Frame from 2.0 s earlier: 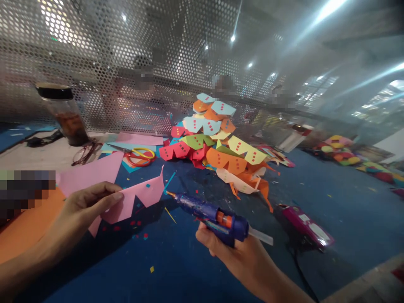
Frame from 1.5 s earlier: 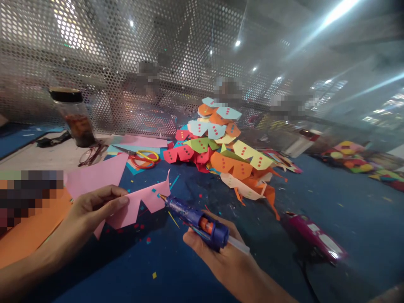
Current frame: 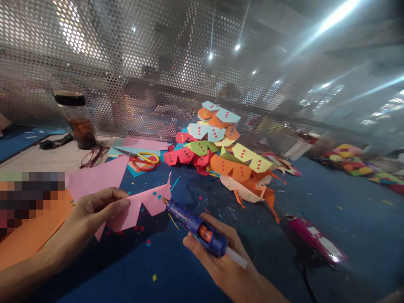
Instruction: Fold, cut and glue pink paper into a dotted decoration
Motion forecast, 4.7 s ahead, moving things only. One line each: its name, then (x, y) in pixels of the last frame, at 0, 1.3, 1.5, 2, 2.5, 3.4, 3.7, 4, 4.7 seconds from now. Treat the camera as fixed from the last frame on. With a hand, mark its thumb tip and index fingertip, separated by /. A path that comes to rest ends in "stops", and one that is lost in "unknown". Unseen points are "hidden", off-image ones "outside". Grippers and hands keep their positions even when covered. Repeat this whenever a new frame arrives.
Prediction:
pink paper butterfly: (138, 206) (138, 206) (138, 206) (138, 206) (138, 205) (122, 195) (116, 192) (100, 190) (96, 188)
blue hot glue gun: (199, 230) (197, 230) (197, 230) (196, 231) (196, 231) (211, 214) (203, 210) (182, 210) (160, 206)
right hand: (188, 236)/(189, 238) (186, 237)/(189, 239) (185, 238)/(189, 239) (187, 240)/(189, 239) (190, 240)/(191, 243) (194, 228)/(197, 241) (188, 224)/(194, 237) (170, 229)/(179, 236) (148, 222)/(151, 228)

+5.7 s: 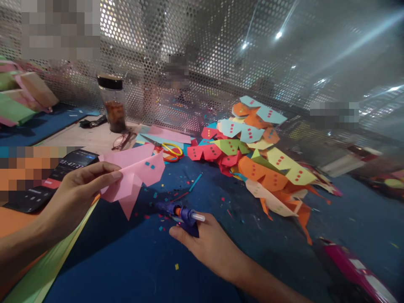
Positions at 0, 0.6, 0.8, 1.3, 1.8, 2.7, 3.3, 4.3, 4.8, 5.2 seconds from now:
pink paper butterfly: (133, 177) (135, 175) (136, 178) (137, 184) (138, 185) (137, 184) (143, 188) (154, 196) (157, 198) (158, 199)
blue hot glue gun: (178, 213) (204, 216) (207, 215) (200, 224) (198, 226) (195, 230) (186, 239) (176, 236) stops
left hand: (123, 174)/(121, 176) (124, 174)/(122, 178) (125, 176)/(124, 180) (127, 180)/(125, 186) (129, 181)/(125, 187) (129, 179)/(127, 185) (131, 183)/(135, 186) (138, 195)/(138, 192) (142, 200)/(138, 198) (142, 201)/(138, 200)
right hand: (172, 227)/(176, 236) (187, 226)/(193, 235) (193, 222)/(201, 234) (196, 227)/(203, 237) (196, 226)/(199, 235) (197, 233)/(197, 238) (189, 243)/(191, 244) (179, 244)/(180, 249) (178, 241)/(178, 244) (183, 242)/(179, 247)

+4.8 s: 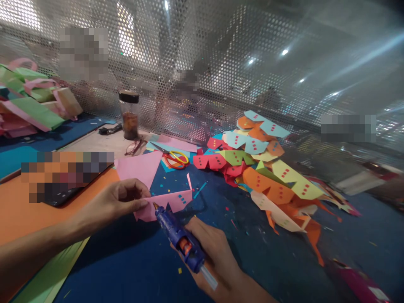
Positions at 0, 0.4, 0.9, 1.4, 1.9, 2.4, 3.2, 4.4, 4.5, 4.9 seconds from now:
pink paper butterfly: (165, 201) (165, 202) (165, 203) (164, 203) (164, 203) (164, 203) (164, 201) (146, 172) stops
blue hot glue gun: (181, 238) (180, 239) (179, 240) (179, 240) (179, 241) (179, 242) (184, 239) (183, 189) (182, 189) (180, 191)
left hand: (151, 202)/(147, 200) (151, 203)/(147, 202) (152, 203)/(148, 202) (152, 204)/(148, 203) (152, 204)/(149, 202) (153, 204)/(148, 203) (149, 200)/(147, 198) (136, 174)/(132, 170) stops
right hand: (182, 244)/(183, 247) (187, 246)/(183, 249) (186, 248)/(187, 252) (188, 249)/(188, 253) (186, 248)/(191, 254) (184, 247)/(193, 257) (183, 244)/(187, 251) (176, 199)/(181, 204) (175, 200)/(179, 204) (174, 201)/(177, 203)

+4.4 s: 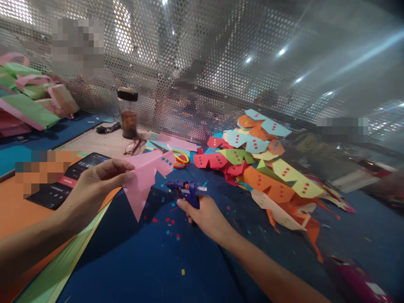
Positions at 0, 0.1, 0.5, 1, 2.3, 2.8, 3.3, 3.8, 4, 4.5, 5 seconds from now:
pink paper butterfly: (146, 173) (146, 173) (147, 174) (146, 174) (167, 198) (168, 201) (169, 202) (168, 198) stops
blue hot glue gun: (184, 189) (183, 189) (181, 191) (189, 190) (188, 244) (186, 247) (185, 245) (186, 246) (185, 245) stops
left hand: (137, 174)/(132, 171) (138, 174)/(133, 171) (137, 173)/(134, 171) (137, 173)/(134, 170) (153, 199)/(148, 197) stops
right hand: (178, 199)/(182, 205) (177, 200)/(180, 204) (175, 201)/(178, 203) (181, 201)/(184, 206) (194, 255)/(194, 255) (193, 249)/(193, 254) (193, 246)/(190, 250) (193, 249)/(192, 254) (194, 249)/(193, 254) stops

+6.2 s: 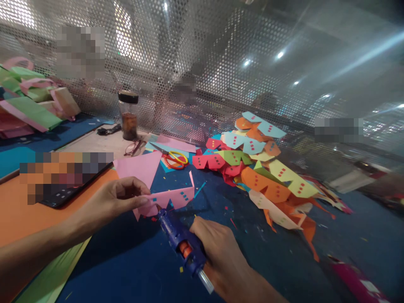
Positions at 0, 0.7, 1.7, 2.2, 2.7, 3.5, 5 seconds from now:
pink paper butterfly: (167, 198) (167, 198) (161, 197) (149, 176) (149, 174) (149, 175) (168, 197)
blue hot glue gun: (182, 242) (182, 243) (208, 221) (224, 216) (199, 220) (197, 218) (193, 244)
left hand: (153, 198)/(149, 197) (153, 198)/(149, 198) (152, 195)/(147, 194) (141, 177)/(136, 174) (140, 177)/(136, 173) (141, 178)/(136, 174) (154, 199)/(149, 195)
right hand: (192, 244)/(196, 252) (190, 243)/(193, 252) (193, 228)/(198, 242) (207, 226)/(210, 242) (192, 229)/(193, 237) (190, 228)/(191, 235) (186, 251)/(191, 256)

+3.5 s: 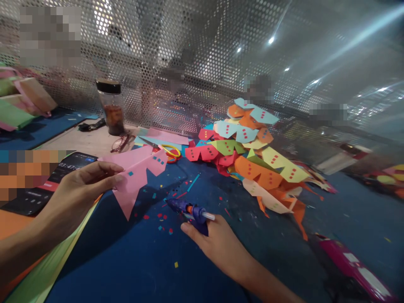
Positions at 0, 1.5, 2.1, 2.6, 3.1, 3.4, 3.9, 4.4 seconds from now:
pink paper butterfly: (137, 171) (158, 193) stops
blue hot glue gun: (191, 211) (186, 239) stops
left hand: (127, 176)/(123, 171) (142, 196)/(138, 193) (142, 198)/(137, 196) (141, 199)/(136, 196) (143, 200)/(138, 199) (142, 199)/(139, 199) (140, 198)/(136, 195) (141, 197)/(137, 194)
right hand: (184, 222)/(185, 228) (178, 247)/(185, 251) (177, 247)/(183, 251) (175, 249)/(183, 251) (179, 247)/(183, 252) (179, 247)/(184, 254) (179, 248)/(182, 250) (177, 250)/(181, 248)

